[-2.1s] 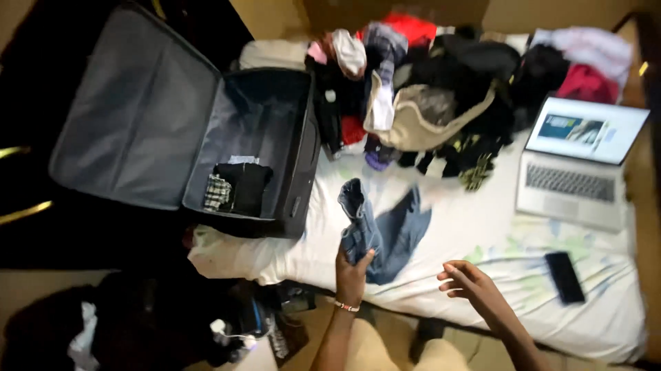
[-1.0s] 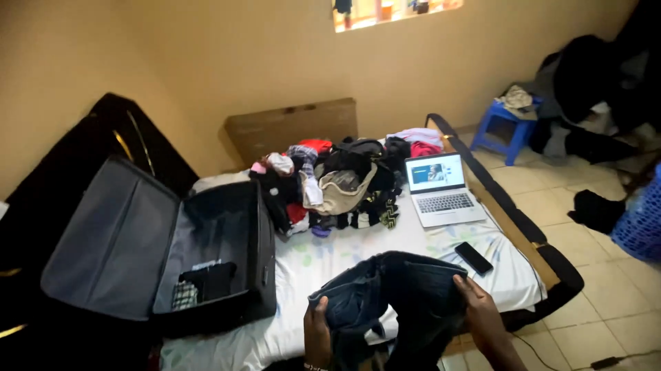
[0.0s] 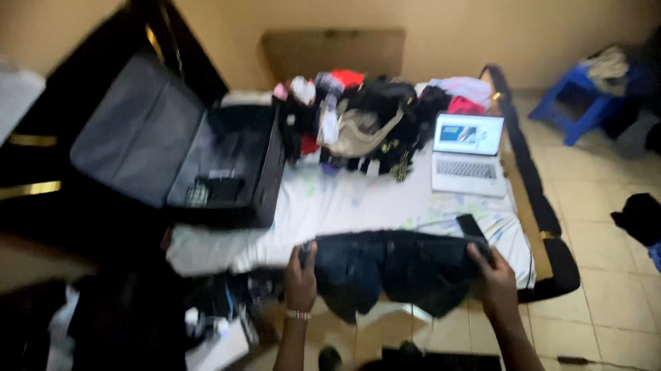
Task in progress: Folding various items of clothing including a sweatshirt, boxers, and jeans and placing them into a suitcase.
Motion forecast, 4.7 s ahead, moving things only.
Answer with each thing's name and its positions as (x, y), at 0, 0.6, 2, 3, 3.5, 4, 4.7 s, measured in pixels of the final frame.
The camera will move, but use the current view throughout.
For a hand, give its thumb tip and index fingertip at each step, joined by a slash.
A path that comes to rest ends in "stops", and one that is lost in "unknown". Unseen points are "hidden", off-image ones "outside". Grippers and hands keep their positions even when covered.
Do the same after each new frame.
blue denim jeans: (393, 266) (400, 266) (375, 188) (384, 246) (375, 266) (378, 272) (374, 267)
left hand: (313, 248)/(308, 244) (318, 267)/(316, 262) (332, 138)/(325, 129) (346, 271)/(343, 269) (361, 275)/(358, 279) (368, 303)/(368, 305) (359, 316)/(359, 318)
right hand: (472, 250)/(468, 251) (473, 244)/(469, 245) (416, 144)/(422, 145) (385, 276)/(387, 278) (382, 283)/(385, 286) (386, 297)/(387, 305) (377, 310)/(379, 313)

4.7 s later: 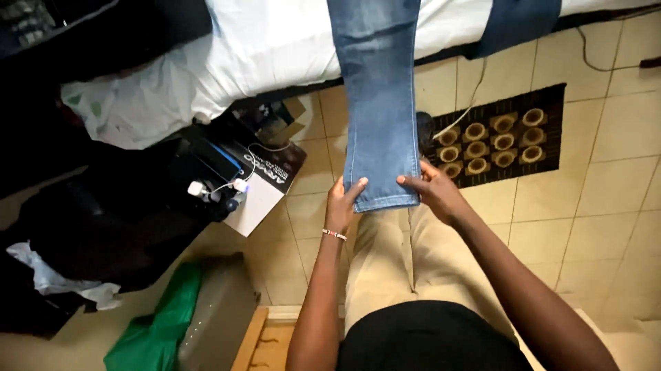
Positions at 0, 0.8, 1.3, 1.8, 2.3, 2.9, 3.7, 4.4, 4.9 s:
blue denim jeans: (380, 72) outside outside outside outside outside outside outside outside
left hand: (365, 181)/(364, 172) (301, 117)/(321, 110) outside outside (367, 66)/(371, 68) (464, 87)/(452, 79) (597, 83)/(582, 85) outside (620, 66)/(619, 63)
right hand: (400, 180)/(399, 165) (400, 104)/(380, 95) outside outside (449, 19)/(441, 25) (520, 57)/(525, 57) outside/(645, 44) outside outside

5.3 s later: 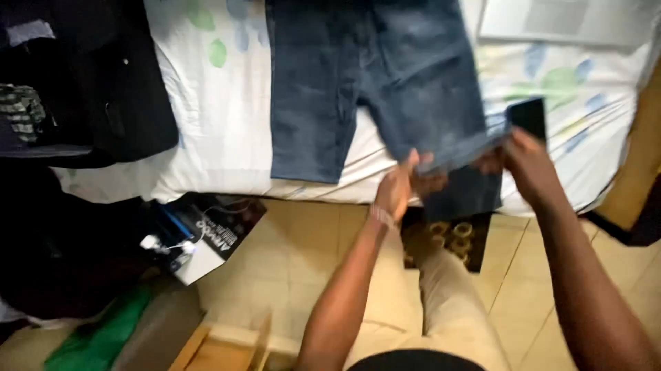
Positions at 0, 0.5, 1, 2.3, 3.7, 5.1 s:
blue denim jeans: (372, 77) (383, 86) (368, 104) (368, 104) (398, 122) (370, 134)
left hand: (408, 153)/(431, 157) outside (371, 133)/(374, 136) (361, 220)/(362, 217) (229, 149)/(237, 148) (320, 72)/(320, 60)
right hand: (494, 139)/(486, 146) outside (433, 113)/(431, 112) (491, 208)/(486, 210) (334, 136)/(335, 136) (302, 202)/(309, 205)

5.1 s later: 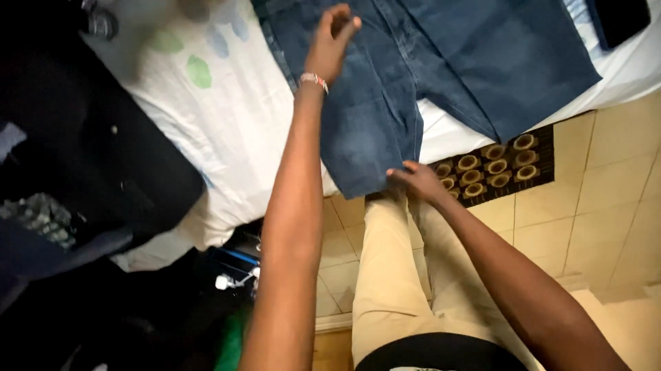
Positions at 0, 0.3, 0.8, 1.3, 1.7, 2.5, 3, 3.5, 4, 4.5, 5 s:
blue denim jeans: (423, 67) (436, 78) (430, 63) (426, 73) (427, 78) (463, 57) (483, 39) (484, 34) (468, 40) (511, 40) (443, 17)
left hand: (358, 21)/(348, 9) (349, 171)/(348, 176) (361, 172)/(358, 175) (344, 134)/(338, 142) (315, 40)/(282, 39) outside outside outside outside outside (356, 69)/(353, 61)
right hand: (389, 174)/(393, 173) (436, 177)/(434, 178) (415, 208)/(419, 179) (393, 195)/(377, 172) (407, 212)/(390, 188) (506, 169)/(497, 156) (574, 87)/(559, 94) (584, 80)/(577, 94) (572, 83)/(573, 78) (600, 114)/(617, 115) (509, 138)/(511, 119)

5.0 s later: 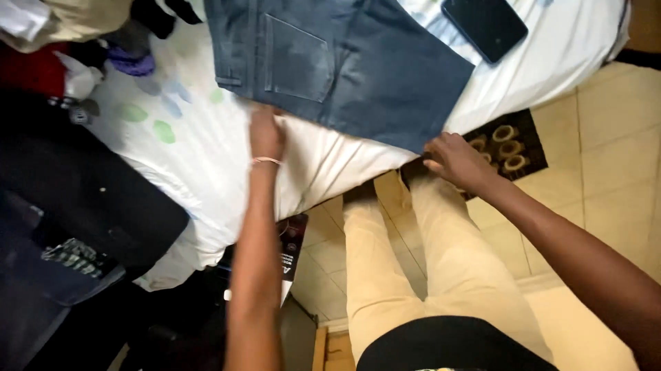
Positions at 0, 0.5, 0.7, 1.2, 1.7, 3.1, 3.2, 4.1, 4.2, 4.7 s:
blue denim jeans: (341, 67) (352, 74) (350, 71) (356, 72) (357, 77) (456, 107) (443, 107) (376, 78) stops
left hand: (282, 120)/(279, 113) (427, 163)/(424, 162) (424, 160)/(424, 163) (423, 155)/(423, 170) (423, 157)/(422, 172) (430, 74)/(459, 70) (424, 73)/(450, 71) (311, 69)/(312, 66) (314, 73)/(315, 72) (319, 78)/(318, 75)
right hand: (427, 167)/(428, 149) (474, 81)/(485, 73) (465, 87)/(472, 95) (467, 96)/(474, 108) (466, 100)/(471, 107) (525, 147)/(524, 146) (506, 139)/(514, 135) (333, 80)/(335, 77) (321, 75)/(328, 81) (311, 55)/(328, 80)

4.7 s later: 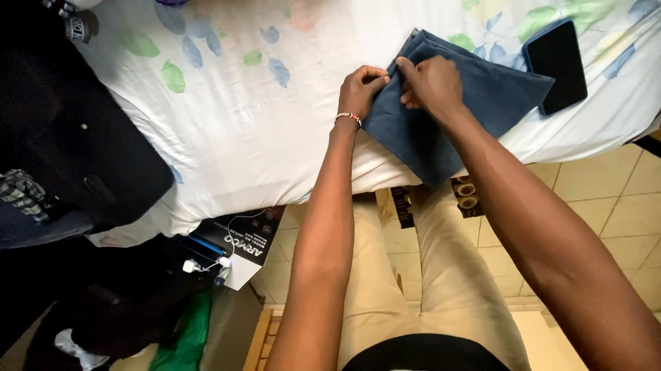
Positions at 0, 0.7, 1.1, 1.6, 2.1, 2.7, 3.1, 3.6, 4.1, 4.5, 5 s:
blue denim jeans: (454, 103) (448, 101) (457, 108) (447, 109) (397, 104) (307, 212) (257, 237) (134, 177) (22, 166) (75, 155) (118, 140)
left hand: (388, 80)/(385, 76) (384, 74)/(386, 73) (409, 87)/(382, 69) (488, 199)/(503, 148) (425, 221)/(415, 204) (261, 246)/(292, 225) (208, 265)/(222, 245) (109, 275)/(120, 246) (46, 201)/(75, 189) (101, 194)/(118, 196) (175, 141)/(173, 129)
right hand: (401, 59)/(407, 91) (399, 49)/(397, 75) (430, 90)/(429, 106) (486, 155)/(474, 167) (440, 128)/(435, 126) (347, 237)/(349, 217) (315, 250)/(292, 245) (206, 139)/(218, 118) unknown

